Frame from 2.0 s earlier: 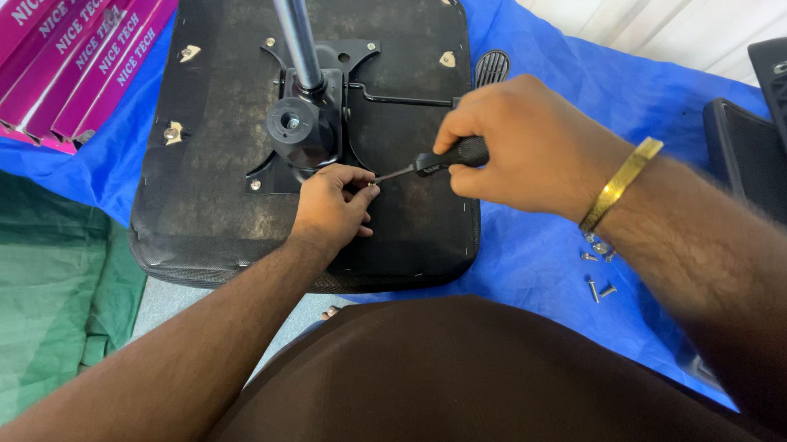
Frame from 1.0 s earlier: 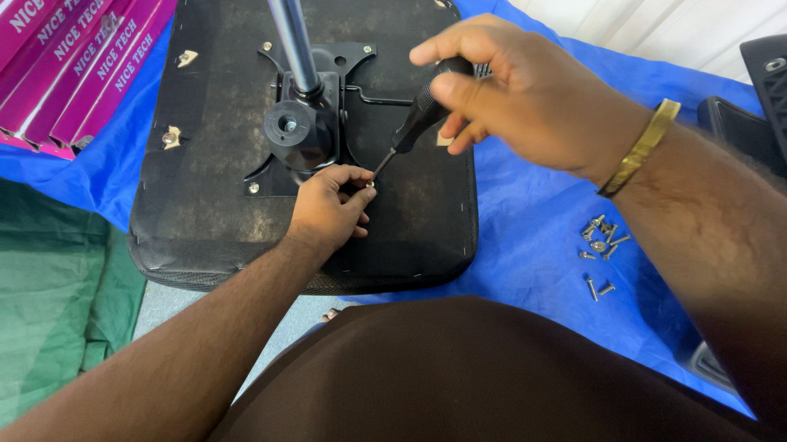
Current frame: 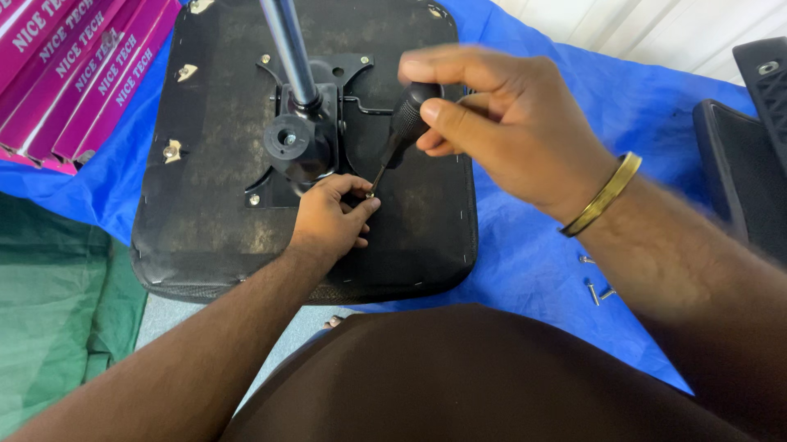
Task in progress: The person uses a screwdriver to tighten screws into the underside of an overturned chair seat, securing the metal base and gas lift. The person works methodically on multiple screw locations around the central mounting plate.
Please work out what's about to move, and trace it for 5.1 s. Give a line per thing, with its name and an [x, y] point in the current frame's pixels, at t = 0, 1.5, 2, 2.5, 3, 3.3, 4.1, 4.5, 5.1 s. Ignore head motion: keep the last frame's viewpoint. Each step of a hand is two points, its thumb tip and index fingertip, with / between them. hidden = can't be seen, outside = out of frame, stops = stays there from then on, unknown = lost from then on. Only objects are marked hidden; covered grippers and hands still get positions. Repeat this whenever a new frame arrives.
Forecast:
black-handled screwdriver: [401, 135] [408, 131] [405, 134] [406, 131] [409, 134] [413, 139] [410, 139] [407, 141] [413, 146]
right hand: [431, 111]/[411, 74] [440, 123]/[430, 82] [432, 122]/[410, 77] [431, 113]/[412, 79] [432, 110]/[416, 84] [432, 123]/[419, 87] [426, 116]/[411, 85] [421, 128]/[416, 99] [425, 125]/[409, 100]

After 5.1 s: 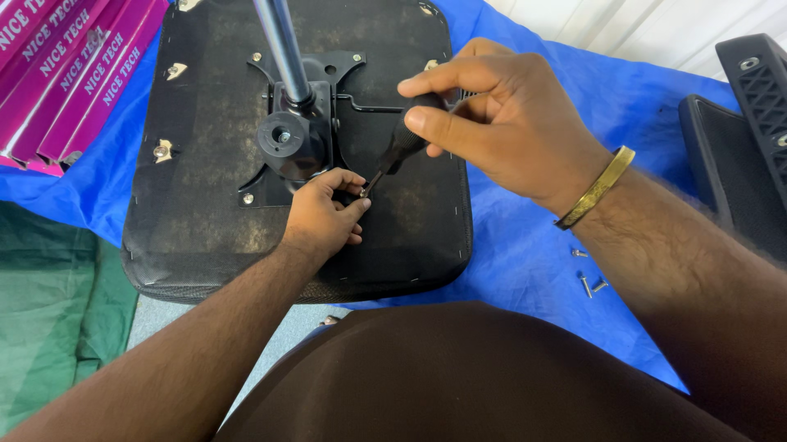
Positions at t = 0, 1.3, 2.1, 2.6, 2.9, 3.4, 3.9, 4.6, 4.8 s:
right hand: [414, 120]/[399, 95] [428, 133]/[414, 94] [425, 129]/[411, 101] [426, 129]/[408, 108] [428, 113]/[440, 110] [433, 117]/[444, 114] [447, 106]/[416, 99] [441, 117]/[416, 101] [430, 124]/[412, 103]

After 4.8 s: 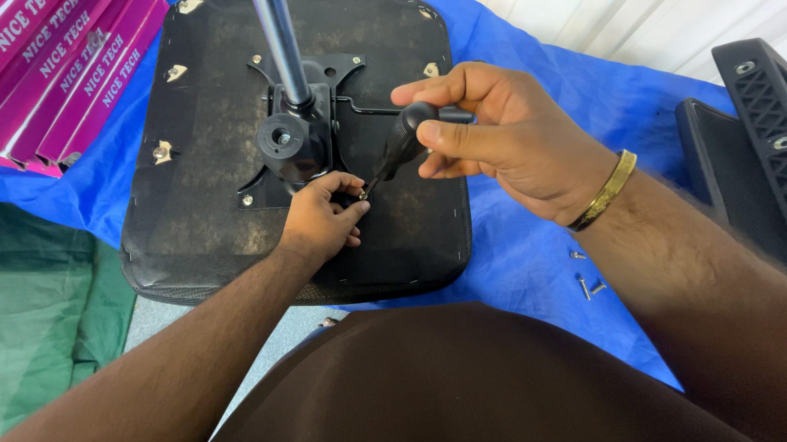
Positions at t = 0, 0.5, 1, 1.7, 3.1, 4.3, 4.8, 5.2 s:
black-handled screwdriver: [400, 145] [400, 146] [409, 152] [417, 161] [418, 160] [415, 157] [403, 141] [399, 139]
left hand: [365, 207]/[363, 191] [365, 206]/[362, 192] [365, 205]/[362, 191] [364, 206]/[362, 193] [364, 204]/[362, 193] [364, 206]/[362, 193] [353, 188]/[359, 176] [401, 174]/[394, 145]
right hand: [428, 127]/[411, 106] [421, 128]/[400, 106] [419, 131]/[424, 119] [434, 130]/[468, 144] [438, 132]/[460, 138] [423, 138]/[445, 128] [409, 104]/[425, 103] [397, 106]/[416, 104]

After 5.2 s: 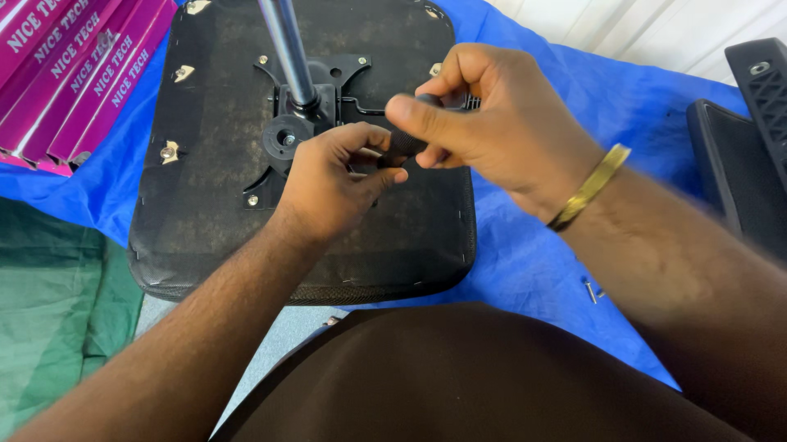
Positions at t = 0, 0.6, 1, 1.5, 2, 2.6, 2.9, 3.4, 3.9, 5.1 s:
left hand: [406, 176]/[399, 147] [407, 163]/[404, 140] [403, 156]/[406, 123] [409, 148]/[418, 117] [411, 150]/[415, 122] [411, 154]/[409, 127] [413, 153]/[415, 123] [409, 166]/[405, 135] [424, 166]/[409, 123] [406, 161]/[403, 123]
right hand: [401, 109]/[421, 106] [396, 105]/[413, 99] [425, 103]/[420, 87] [426, 111]/[424, 85] [429, 112]/[425, 89] [426, 111]/[430, 95] [434, 121]/[417, 70] [412, 128]/[392, 98] [415, 136]/[420, 100] [417, 127]/[399, 88]

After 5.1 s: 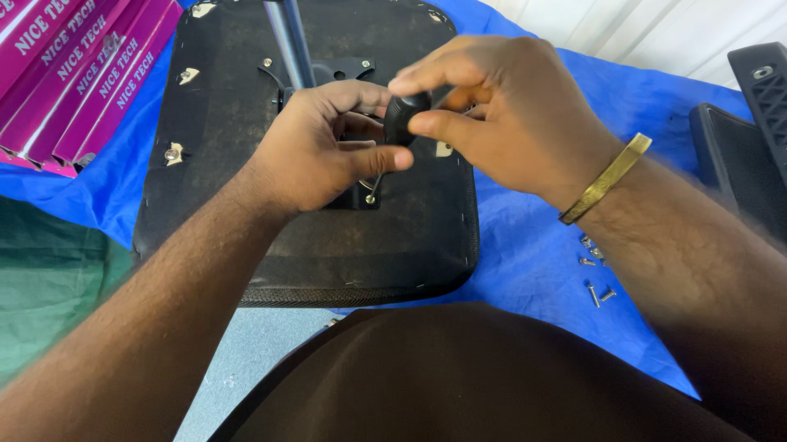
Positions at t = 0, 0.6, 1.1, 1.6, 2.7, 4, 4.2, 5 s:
right hand: [416, 124]/[399, 85] [413, 135]/[397, 83] [413, 123]/[392, 86] [415, 130]/[410, 88] [415, 136]/[413, 92] [421, 140]/[429, 92] [422, 133]/[425, 92] [424, 120]/[423, 85]

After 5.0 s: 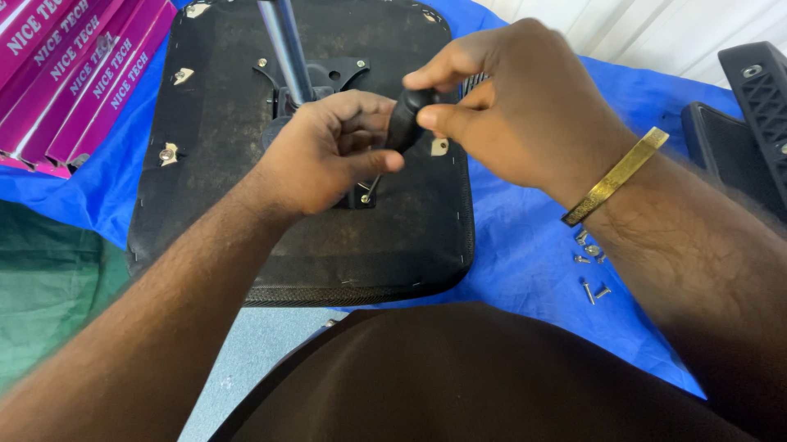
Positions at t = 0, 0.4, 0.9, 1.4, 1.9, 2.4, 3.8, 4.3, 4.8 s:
black-handled screwdriver: [402, 130] [403, 139] [398, 141] [401, 133] [404, 138] [406, 147] stops
left hand: [397, 159]/[403, 118] [402, 170]/[400, 128] [398, 164]/[394, 116] [397, 155]/[398, 111] [402, 157]/[404, 109] [387, 158]/[399, 113] [388, 152]/[396, 112] [394, 156]/[399, 102] [385, 161]/[402, 98]
right hand: [420, 119]/[419, 84] [417, 132]/[422, 98] [405, 132]/[431, 101] [422, 125]/[416, 83] [420, 129]/[415, 109] [416, 135]/[428, 100] [426, 145]/[416, 108] [425, 145]/[423, 106] [427, 143]/[422, 111]

